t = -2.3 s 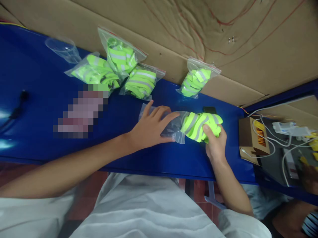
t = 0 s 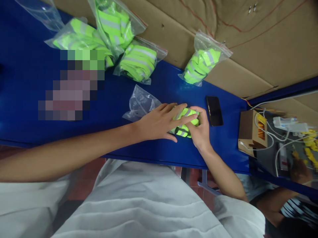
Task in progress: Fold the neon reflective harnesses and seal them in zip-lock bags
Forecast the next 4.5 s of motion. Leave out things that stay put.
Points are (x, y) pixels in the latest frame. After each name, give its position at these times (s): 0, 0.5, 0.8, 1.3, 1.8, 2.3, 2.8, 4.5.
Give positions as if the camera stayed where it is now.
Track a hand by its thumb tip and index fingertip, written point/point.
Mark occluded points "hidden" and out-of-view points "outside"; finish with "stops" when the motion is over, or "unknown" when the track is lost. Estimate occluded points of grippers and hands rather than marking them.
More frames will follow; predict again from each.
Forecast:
neon reflective harness with black buckle: (184, 122) (182, 126) (181, 131) (182, 131) (180, 127) (180, 130) (173, 132) (175, 102)
clear zip-lock bag: (150, 111) (149, 112) (149, 111) (148, 107) (146, 110) (146, 112) (143, 109) (179, 108)
left hand: (174, 138)/(193, 117) (170, 131)/(191, 113) (172, 130)/(193, 116) (175, 126)/(191, 112) (170, 141)/(192, 114) (170, 145)/(198, 124) (167, 138)/(192, 117) (178, 139)/(204, 129)
right hand: (186, 119)/(191, 109) (176, 129)/(181, 119) (178, 131)/(179, 127) (180, 133)/(180, 122) (180, 124)/(185, 121) (178, 124)/(188, 117) (174, 131)/(173, 124) unknown

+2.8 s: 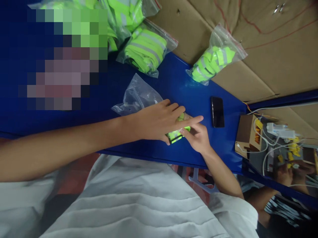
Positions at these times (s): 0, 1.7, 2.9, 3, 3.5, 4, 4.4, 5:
neon reflective harness with black buckle: (177, 131) (182, 100) (177, 134) (176, 133) (177, 131) (178, 130) (177, 130) (175, 132)
clear zip-lock bag: (147, 104) (186, 107) (177, 131) (177, 130) (177, 129) (178, 129) (177, 129) (175, 132)
left hand: (169, 137)/(198, 118) (180, 139)/(210, 132) (177, 109)/(177, 115) (175, 108)/(177, 115) (175, 113)/(177, 116) (174, 114)/(173, 117) (175, 117)/(175, 117) (176, 117)/(176, 121)

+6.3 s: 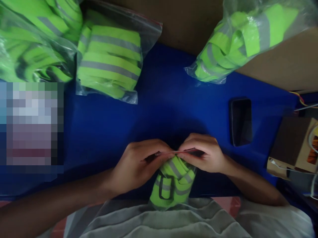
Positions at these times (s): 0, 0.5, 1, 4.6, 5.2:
neon reflective harness with black buckle: (172, 181) (171, 174) (175, 156) (96, 74) (96, 74)
clear zip-lock bag: (172, 180) (171, 173) (175, 152) (98, 68) (98, 68)
left hand: (171, 155)/(175, 158) (163, 147)/(169, 149) (170, 168)/(164, 122) unknown
right hand: (179, 156)/(179, 155) (190, 142)/(190, 143) (204, 128)/(200, 131) (188, 164)/(177, 159) (185, 174)/(171, 171)

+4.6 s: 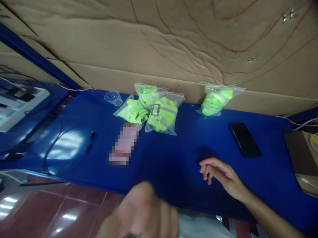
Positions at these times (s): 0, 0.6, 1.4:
left hand: (147, 215)/(161, 215) (201, 200)/(190, 191) (199, 187)/(203, 163)
right hand: (209, 165)/(201, 164) (207, 168)/(198, 173) (201, 175)/(193, 171)

